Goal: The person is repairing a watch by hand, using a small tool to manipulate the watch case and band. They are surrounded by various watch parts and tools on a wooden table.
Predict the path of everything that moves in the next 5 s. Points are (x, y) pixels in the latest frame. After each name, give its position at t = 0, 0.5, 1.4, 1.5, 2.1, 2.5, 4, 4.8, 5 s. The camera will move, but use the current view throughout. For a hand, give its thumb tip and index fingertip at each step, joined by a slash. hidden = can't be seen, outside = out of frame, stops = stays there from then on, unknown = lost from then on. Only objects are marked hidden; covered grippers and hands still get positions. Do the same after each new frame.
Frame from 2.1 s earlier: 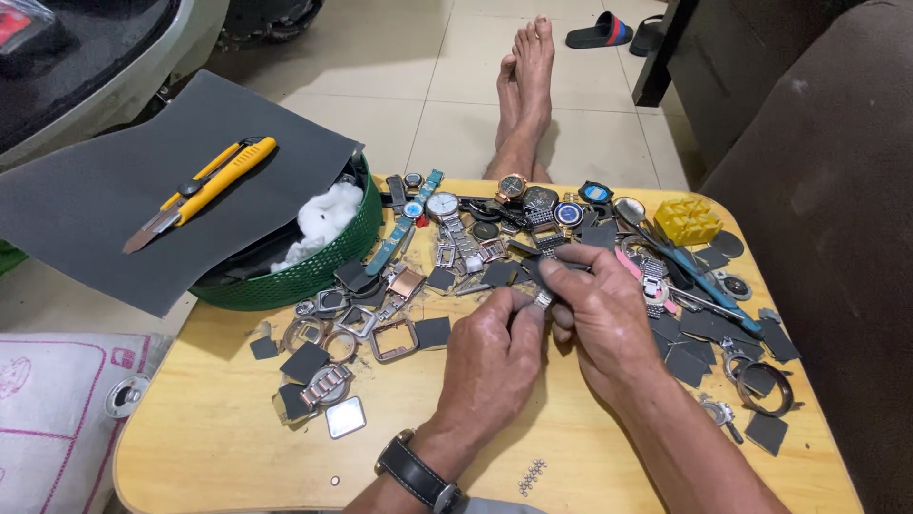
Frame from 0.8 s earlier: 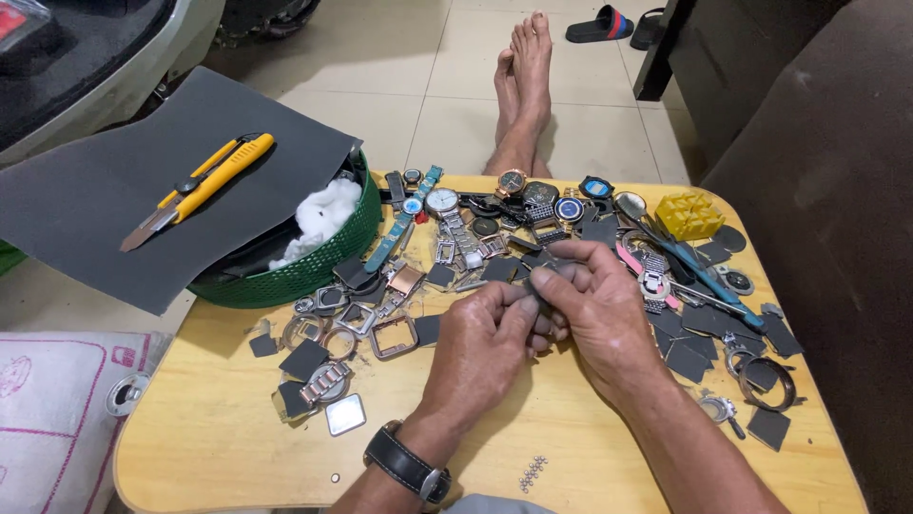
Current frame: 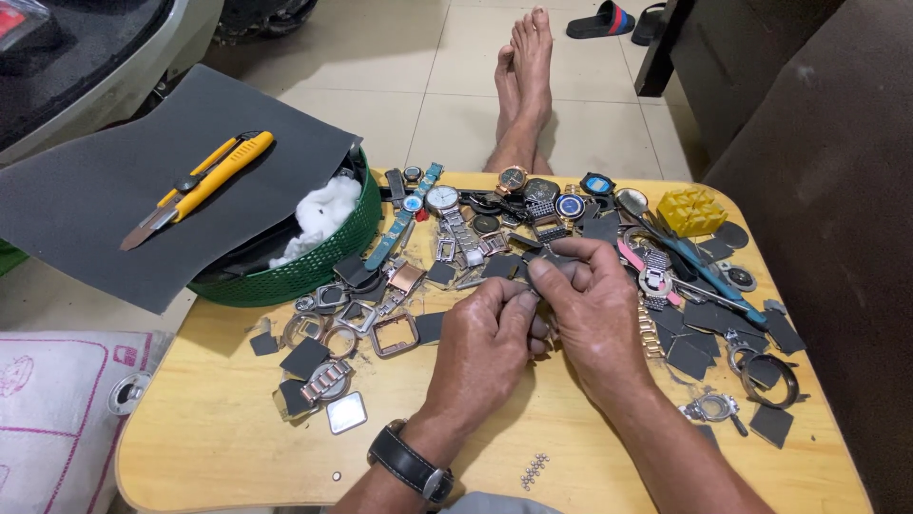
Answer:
left hand: (525, 299)/(540, 309) (532, 304)/(539, 312) (541, 310)/(544, 315) (536, 313)/(540, 318) (539, 309)/(541, 317) (533, 304)/(534, 316) (519, 297)/(529, 305) (537, 306)/(544, 318) (540, 309)/(545, 312)
right hand: (536, 263)/(556, 244) (538, 275)/(556, 241) (552, 266)/(570, 242) (558, 263)/(572, 244) (548, 260)/(560, 243) (532, 277)/(543, 242) (531, 280)/(544, 242) (542, 267)/(555, 246) (542, 269)/(559, 244)

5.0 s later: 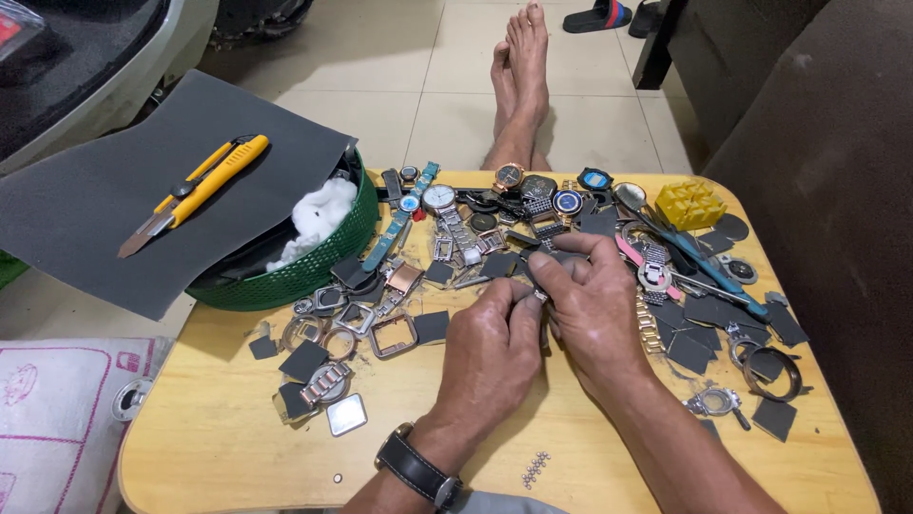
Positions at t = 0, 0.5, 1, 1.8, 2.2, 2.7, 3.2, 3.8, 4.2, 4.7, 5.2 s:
silver metal watch band: (539, 296) (530, 291) (544, 292) (534, 294) (544, 292) (537, 295) (524, 286) (521, 288) (530, 288) stops
left hand: (536, 305)/(541, 308) (526, 300)/(538, 306) (540, 307)/(547, 318) (534, 303)/(540, 311) (537, 307)/(546, 316) (536, 306)/(544, 316) (522, 298)/(534, 303) (520, 294)/(529, 305) (527, 300)/(536, 309) (526, 298)/(537, 305) (536, 304)/(545, 301)

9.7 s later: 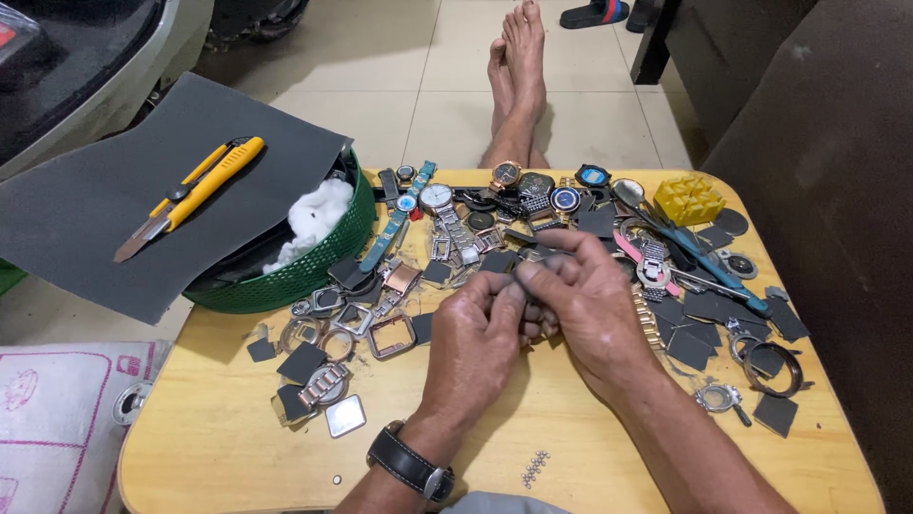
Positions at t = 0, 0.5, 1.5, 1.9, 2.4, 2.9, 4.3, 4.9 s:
silver metal watch band: (519, 286) (516, 283) (534, 289) (523, 288) (523, 288) (528, 290) (537, 288) (537, 294)
small dark sandpaper piece: (521, 274) (519, 273) (534, 258) (522, 269) (521, 268) (527, 263) (537, 259) (528, 265)
left hand: (514, 288)/(529, 292) (509, 287)/(529, 295) (527, 302)/(537, 310) (522, 298)/(531, 309) (521, 301)/(532, 310) (521, 299)/(532, 308) (533, 301)/(538, 312) (528, 304)/(528, 308)
right hand: (522, 265)/(540, 236) (522, 268)/(542, 238) (540, 257)/(559, 236) (527, 270)/(551, 234) (528, 268)/(552, 237) (536, 263)/(552, 240) (545, 259)/(560, 234) (534, 263)/(556, 234)

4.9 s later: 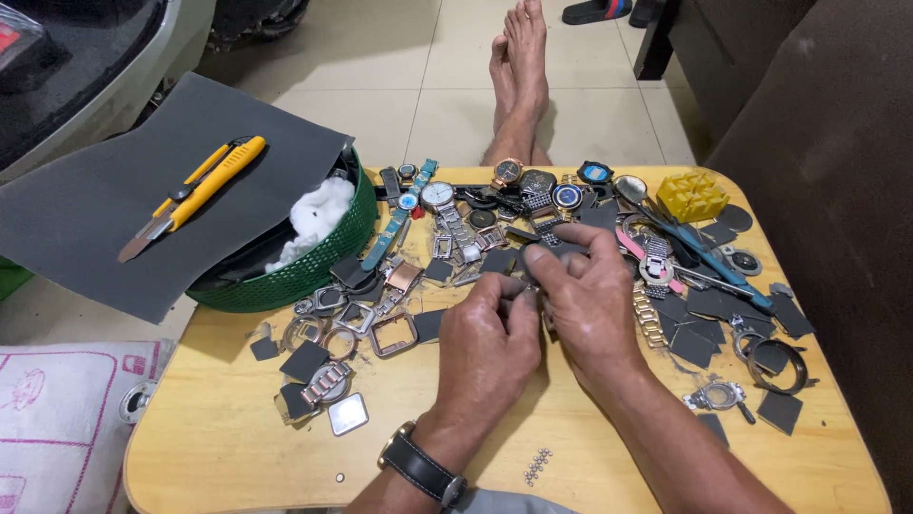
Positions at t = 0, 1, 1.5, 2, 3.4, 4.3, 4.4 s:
silver metal watch band: (538, 290) (529, 283) (531, 282) (522, 283) (522, 283) (499, 264) (502, 264)
small dark sandpaper piece: (529, 261) (532, 259) (534, 257) (526, 269) (529, 263) (525, 287) (520, 289)
left hand: (529, 300)/(529, 304) (522, 294)/(529, 303) (522, 293)/(531, 305) (515, 292)/(524, 300) (515, 290)/(528, 298) (503, 275)/(510, 285) (495, 273)/(510, 283)
right hand: (534, 259)/(557, 230) (538, 257)/(551, 234) (541, 256)/(554, 231) (533, 272)/(550, 235) (535, 266)/(551, 229) (520, 282)/(526, 255) (519, 280)/(524, 257)

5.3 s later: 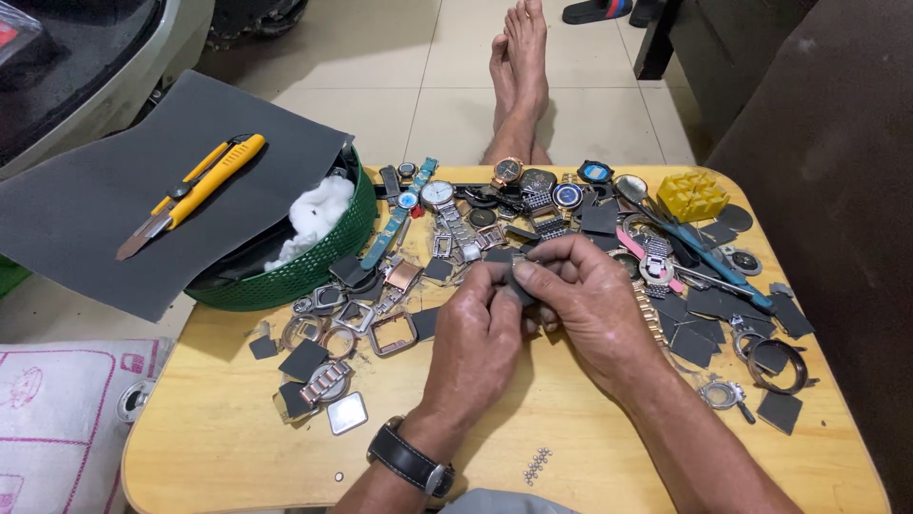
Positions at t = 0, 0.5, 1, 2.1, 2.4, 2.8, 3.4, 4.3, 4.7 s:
silver metal watch band: (508, 284) (529, 285) (533, 284) (535, 284) (529, 287) (528, 279) (512, 284) (521, 284) (525, 284)
small dark sandpaper piece: (518, 278) (529, 267) (531, 261) (541, 257) (539, 257) (542, 256) (518, 276) (506, 268) (520, 264)
left hand: (504, 286)/(525, 279) (521, 297)/(544, 295) (530, 299)/(540, 308) (527, 295)/(525, 269) (531, 300)/(523, 284) (533, 299)/(518, 268) (499, 283)/(522, 286) (497, 286)/(521, 284) (514, 288)/(539, 293)
right hand: (518, 267)/(529, 256) (532, 259)/(548, 235) (537, 260)/(554, 233) (554, 248)/(567, 235) (546, 251)/(554, 234) (556, 246)/(553, 234) (511, 264)/(525, 251) (502, 259)/(521, 239) (525, 251)/(538, 236)

